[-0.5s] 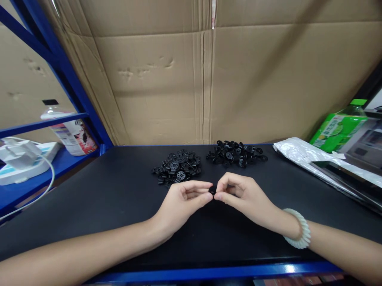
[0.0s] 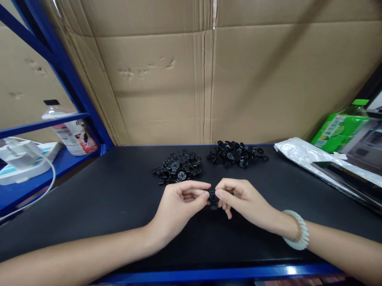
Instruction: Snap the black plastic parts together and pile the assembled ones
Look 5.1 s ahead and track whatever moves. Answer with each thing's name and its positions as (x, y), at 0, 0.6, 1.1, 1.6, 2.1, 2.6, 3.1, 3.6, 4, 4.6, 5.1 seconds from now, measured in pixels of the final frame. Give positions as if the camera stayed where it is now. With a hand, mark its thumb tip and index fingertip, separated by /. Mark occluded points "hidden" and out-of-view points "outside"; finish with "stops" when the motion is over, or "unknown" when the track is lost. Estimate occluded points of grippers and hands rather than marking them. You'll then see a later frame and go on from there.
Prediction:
black plastic snap part: (213, 198) (214, 200) (174, 159) hidden hidden hidden hidden hidden hidden hidden hidden
black plastic snap part: hidden hidden hidden hidden (238, 155) (217, 194) (214, 201) (195, 178) hidden hidden hidden
left hand: (210, 196)/(212, 189) (211, 198)/(215, 193) (178, 156)/(181, 153) (207, 200)/(220, 198) (214, 217)/(228, 215) (217, 205)/(216, 187) (213, 197)/(215, 197) (196, 176)/(198, 176) (180, 162)/(184, 158) (212, 220)/(224, 213) (216, 222)/(229, 219)
right hand: (214, 192)/(216, 202) (215, 195)/(217, 204) (220, 186)/(220, 195) (247, 158)/(243, 155) (242, 157)/(237, 159) (224, 190)/(216, 192) (215, 198)/(216, 204) (217, 196)/(211, 195) (226, 183)/(223, 187) (247, 162)/(240, 156) (246, 157)/(243, 157)

